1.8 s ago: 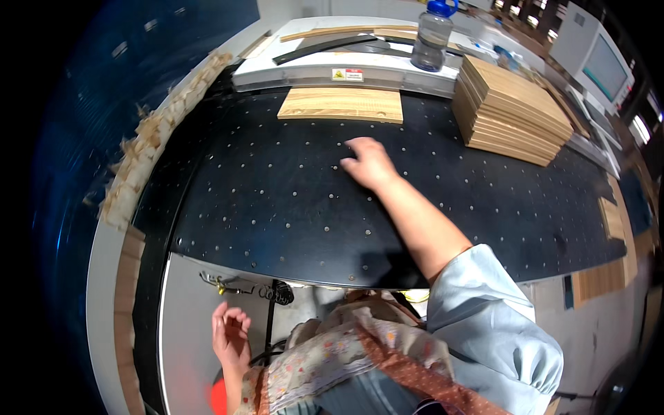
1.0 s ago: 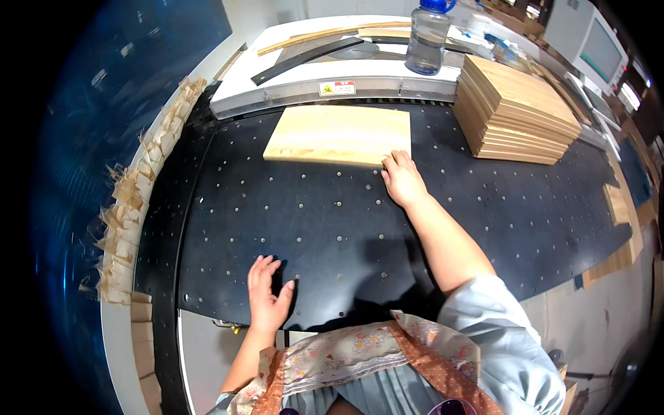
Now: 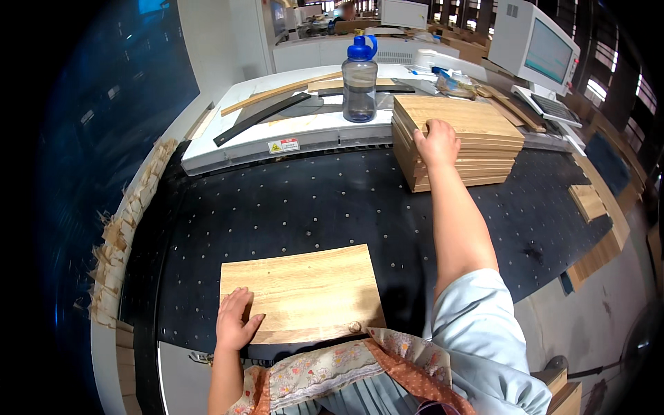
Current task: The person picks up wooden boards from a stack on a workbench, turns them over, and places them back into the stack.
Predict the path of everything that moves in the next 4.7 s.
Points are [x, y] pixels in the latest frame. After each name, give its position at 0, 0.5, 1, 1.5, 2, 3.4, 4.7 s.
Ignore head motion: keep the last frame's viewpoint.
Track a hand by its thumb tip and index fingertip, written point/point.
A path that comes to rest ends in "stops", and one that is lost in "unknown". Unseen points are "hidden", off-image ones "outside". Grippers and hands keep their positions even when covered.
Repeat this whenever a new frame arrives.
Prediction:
light wooden board: [459, 116] [468, 128] [411, 177] [247, 219] [202, 219] [214, 203] [194, 193]
left hand: [261, 318]/[250, 296] [253, 314]/[246, 299] [250, 307]/[240, 286] [233, 293]/[223, 261] [183, 238]/[191, 224] [266, 211]/[260, 177] [239, 199]/[223, 187]
right hand: [416, 134]/[428, 125] [489, 142]/[486, 143] [435, 202]/[431, 182] [258, 234]/[263, 229] [252, 253]/[258, 232] [454, 307]/[456, 305] [449, 310]/[455, 308]

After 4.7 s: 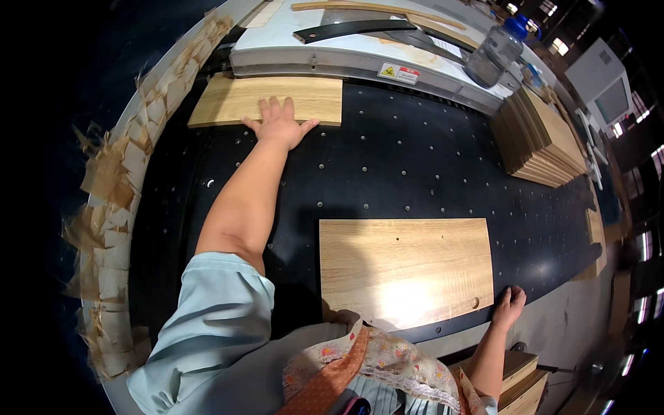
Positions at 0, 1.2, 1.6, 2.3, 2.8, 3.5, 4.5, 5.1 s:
light wooden board: [270, 102] [319, 115] [319, 115] hidden hidden hidden hidden hidden
left hand: [314, 122]/[286, 100] [407, 234]/[412, 199] [404, 225]/[401, 207] [390, 214]/[384, 208] [383, 205]/[377, 200] [379, 200]/[372, 199] [358, 190]/[353, 189] [378, 207]/[371, 207]
right hand: [509, 289]/[513, 288] [493, 287]/[498, 285] [506, 284]/[510, 277] [503, 287]/[509, 281] [501, 290]/[508, 284] [503, 289]/[509, 286] [497, 291]/[503, 286] [500, 295]/[507, 287]

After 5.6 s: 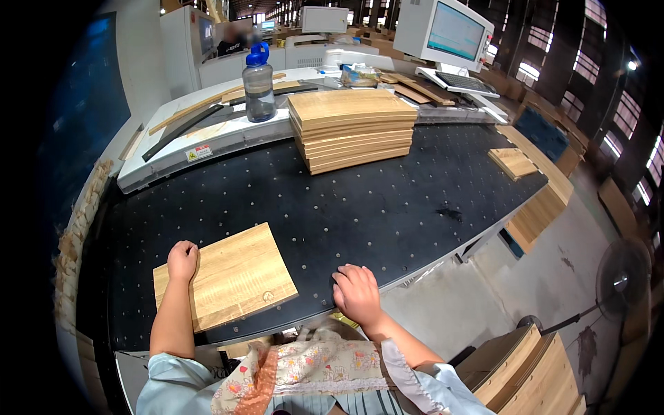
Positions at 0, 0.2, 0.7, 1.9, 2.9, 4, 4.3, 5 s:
left hand: [194, 249]/[192, 250] [193, 251]/[192, 254] [194, 248]/[193, 250] [201, 252]/[202, 254] stops
right hand: [338, 286]/[337, 275] [337, 290]/[335, 279] [338, 288]/[337, 276] [354, 276]/[360, 263] stops

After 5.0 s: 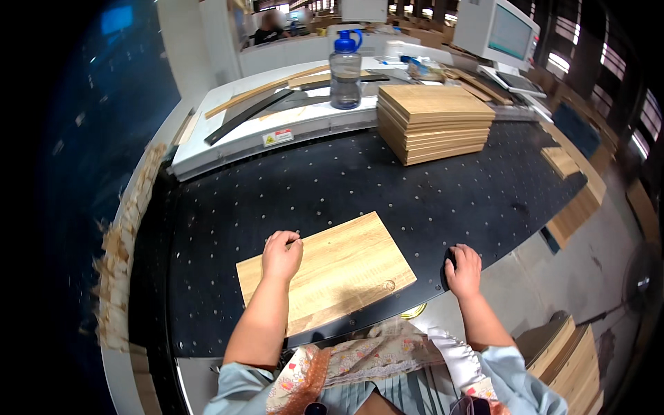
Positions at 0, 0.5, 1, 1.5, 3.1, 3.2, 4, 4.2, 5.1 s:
left hand: [298, 242]/[297, 240] [295, 241]/[293, 240] [298, 242]/[297, 240] [295, 243]/[294, 241] [297, 240]/[296, 239] [296, 240]/[295, 239] [294, 238]/[292, 237] [290, 239]/[289, 239] [185, 339]/[167, 333]
right hand: [449, 263]/[453, 250] [447, 265]/[453, 250] [449, 263]/[455, 251] [448, 265]/[454, 251] [451, 262]/[457, 246] [451, 261]/[457, 246] [449, 265]/[452, 251] [446, 271]/[447, 256] [506, 240]/[524, 241]

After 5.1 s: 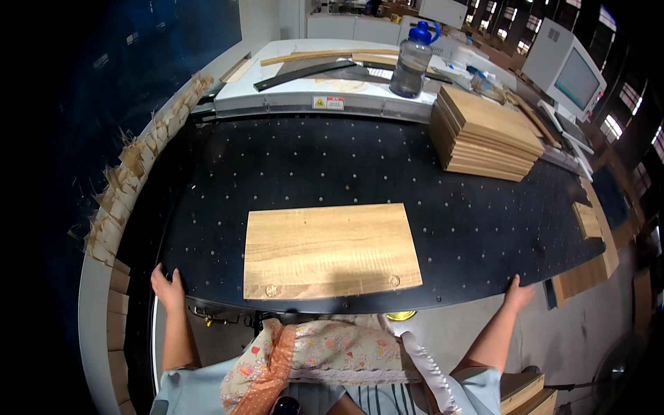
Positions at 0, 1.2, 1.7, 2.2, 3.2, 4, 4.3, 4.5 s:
left hand: [175, 272]/[159, 261] [194, 292]/[186, 281] [188, 296]/[182, 286] [189, 283]/[184, 275] [195, 284]/[215, 276] [194, 286]/[213, 271] [193, 310]/[181, 305] [194, 250]/[175, 237]
right hand: [515, 275]/[531, 282] [525, 280]/[513, 276] [527, 281]/[514, 277] [525, 277]/[515, 276] [517, 270]/[507, 272] [516, 269]/[505, 273] [543, 281]/[549, 283] [549, 232]/[559, 229]

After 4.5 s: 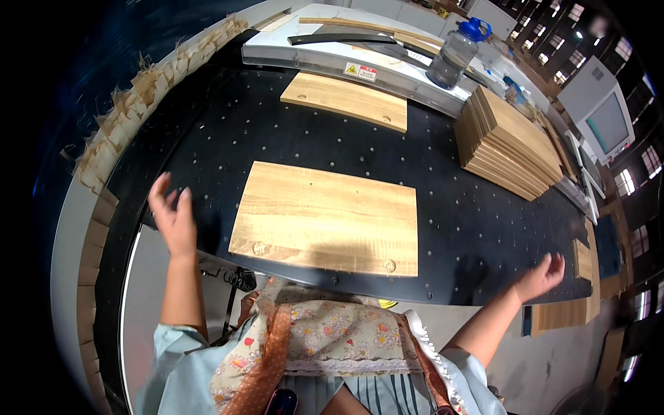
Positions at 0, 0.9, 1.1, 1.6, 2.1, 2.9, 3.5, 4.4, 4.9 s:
light wooden board: [347, 101] [342, 122] [345, 174] [301, 197] stops
light wooden board: [521, 132] [521, 132] [521, 132] [520, 132] [528, 148] [510, 138] [413, 105] [267, 73] [299, 93]
left hand: [183, 191]/[166, 174] [255, 129]/[257, 127] [224, 189]/[229, 182] [238, 245]/[229, 217] [226, 246]/[216, 231] [239, 169]/[233, 124] [317, 231]/[314, 162] [272, 164]/[297, 89] [283, 127]/[295, 116]
right hand: [550, 257]/[560, 256] [416, 161]/[427, 155] [423, 225]/[433, 208] [491, 134]/[513, 131] [536, 172]/[543, 176] [483, 218]/[497, 200] [418, 249]/[432, 223] [401, 162]/[394, 140] [447, 192]/[464, 166]

